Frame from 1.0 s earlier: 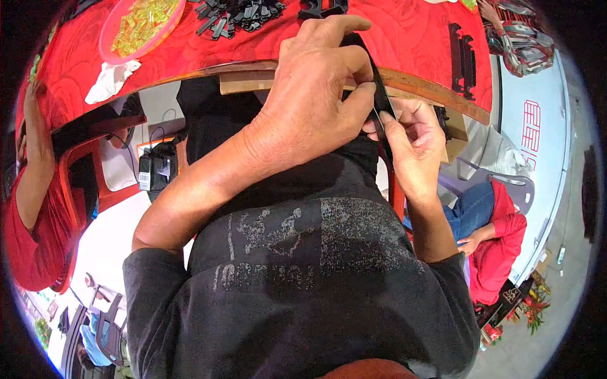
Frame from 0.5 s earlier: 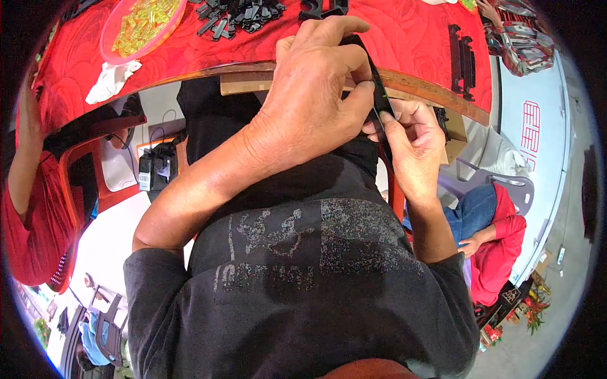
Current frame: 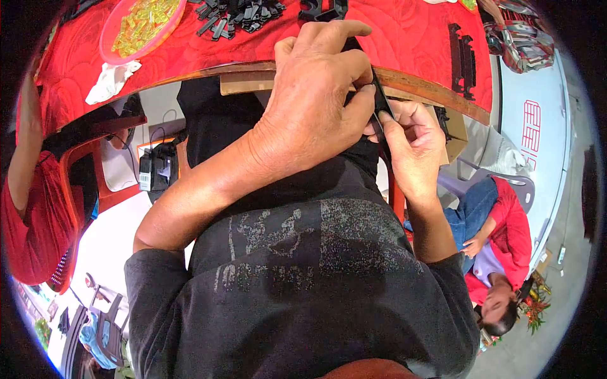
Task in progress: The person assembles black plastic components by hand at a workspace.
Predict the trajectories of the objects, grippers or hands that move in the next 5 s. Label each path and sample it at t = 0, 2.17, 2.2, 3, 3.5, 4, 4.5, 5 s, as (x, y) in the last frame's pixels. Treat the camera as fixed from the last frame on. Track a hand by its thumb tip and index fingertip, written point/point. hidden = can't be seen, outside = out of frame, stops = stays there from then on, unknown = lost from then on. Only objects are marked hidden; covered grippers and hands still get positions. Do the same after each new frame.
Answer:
long black plastic housing: (378, 97) (359, 93) (358, 93) (368, 95) (364, 95) (364, 97) (369, 98) (366, 84)
left hand: (362, 92)/(359, 83) (346, 94)/(341, 89) (345, 94)/(340, 90) (352, 92)/(346, 87) (352, 94)/(347, 89) (352, 101)/(347, 97) (352, 89)/(348, 78) (357, 98)/(331, 42)

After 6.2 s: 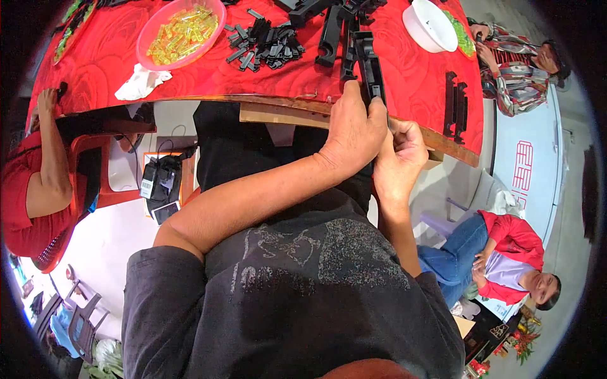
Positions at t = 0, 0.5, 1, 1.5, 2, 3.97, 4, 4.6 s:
long black plastic housing: (375, 95) (386, 98) (391, 99) (398, 100) (402, 104) (386, 125) (386, 124) (400, 124)
left hand: (375, 101)/(362, 101) (384, 108)/(368, 65) (387, 112)/(390, 83) (395, 121)/(397, 89) (401, 120)/(406, 91) (381, 126)/(386, 105) (381, 127)/(386, 104) (397, 149)/(412, 126)
right hand: (379, 121)/(383, 122) (387, 117)/(388, 121) (389, 117)/(390, 124) (395, 121)/(394, 124) (395, 122)/(394, 128) (408, 116)/(387, 114) (409, 116)/(388, 114) (430, 125)/(405, 110)

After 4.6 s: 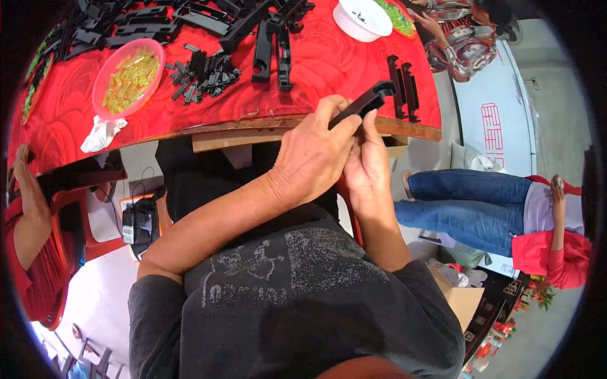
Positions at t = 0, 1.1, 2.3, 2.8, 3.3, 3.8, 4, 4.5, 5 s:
long black plastic housing: (343, 117) (345, 113) (366, 113) (362, 113) (362, 103) (352, 85) (354, 90) (354, 93) (349, 107)
left hand: (345, 142)/(354, 116) (328, 141)/(351, 109) (336, 141)/(367, 112) (336, 140)/(366, 113) (350, 153)/(362, 113) (330, 117)/(350, 86) (338, 121)/(356, 90) (341, 122)/(361, 97) (345, 134)/(359, 103)
right hand: (375, 110)/(348, 103) (547, 161)/(503, 52) (551, 231)/(575, 147) (551, 237)/(578, 167) unknown

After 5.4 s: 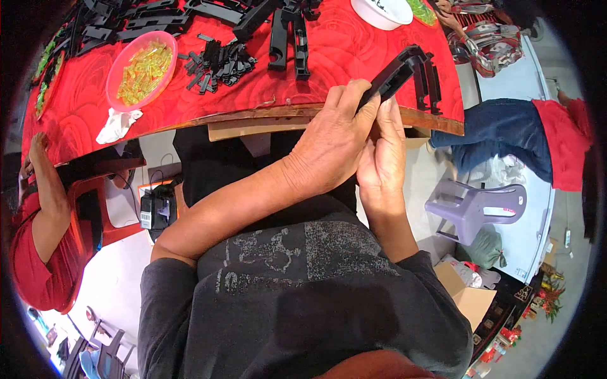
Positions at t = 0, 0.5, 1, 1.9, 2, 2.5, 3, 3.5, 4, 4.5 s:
long black plastic housing: (367, 99) (365, 104) (371, 95) (357, 93) (358, 94) (362, 92) (360, 96) (362, 103) (365, 95) (351, 91)
left hand: (362, 135)/(378, 93) (359, 143)/(374, 99) (361, 138)/(371, 93) (355, 130)/(369, 88) (357, 125)/(368, 88) (358, 128)/(371, 84) (356, 134)/(364, 91) (355, 138)/(368, 105) (355, 115)/(378, 90) (336, 104)/(348, 83)
right hand: (390, 102)/(381, 82) (386, 109)/(378, 87) (383, 104)/(375, 85) (378, 95)/(367, 83) (376, 96)/(366, 83) (384, 96)/(371, 79) (381, 100)/(370, 84) (390, 98)/(377, 85) (388, 97)/(374, 81) (363, 93)/(347, 73)

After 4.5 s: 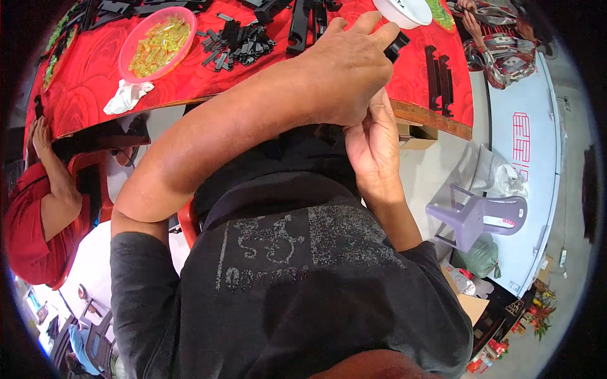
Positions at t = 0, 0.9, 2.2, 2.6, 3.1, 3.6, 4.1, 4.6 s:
long black plastic housing: (370, 81) (355, 83) (359, 79) (358, 78) (358, 81) (346, 95) (337, 97) (335, 102)
left hand: (355, 92)/(368, 73) (350, 80)/(356, 65) (353, 95)/(364, 71) (358, 130)/(357, 81) (346, 125)/(356, 82) (342, 138)/(346, 94) (337, 132)/(347, 95) (329, 128)/(351, 97)
right hand: (382, 84)/(367, 64) (364, 84)/(352, 63) (367, 86)/(354, 66) (355, 97)/(348, 71) (360, 94)/(354, 71) (357, 100)/(343, 86) (374, 89)/(354, 80) (395, 81)/(386, 69)

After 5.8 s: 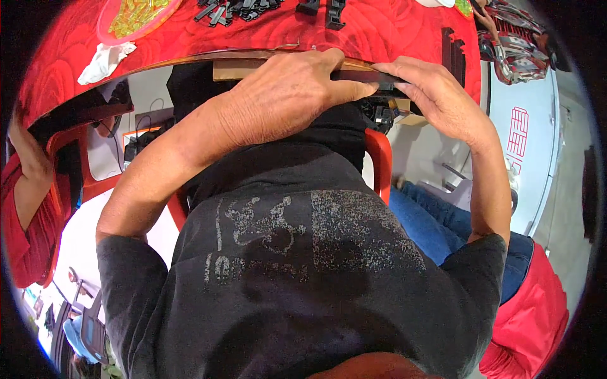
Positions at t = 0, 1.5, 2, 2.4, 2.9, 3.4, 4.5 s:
long black plastic housing: (346, 76) (349, 84) (349, 87) (346, 83) (346, 83) (346, 81) (380, 76)
left hand: (329, 98)/(368, 88) (333, 108)/(371, 94) (333, 110)/(366, 98) (327, 107)/(368, 95) (326, 108)/(373, 96) (334, 110)/(369, 92) (379, 86)/(362, 76)
right hand: (402, 87)/(381, 66) (405, 95)/(384, 72) (403, 100)/(380, 76) (403, 97)/(381, 75) (401, 94)/(383, 74) (405, 92)/(386, 71) (406, 91)/(391, 71)

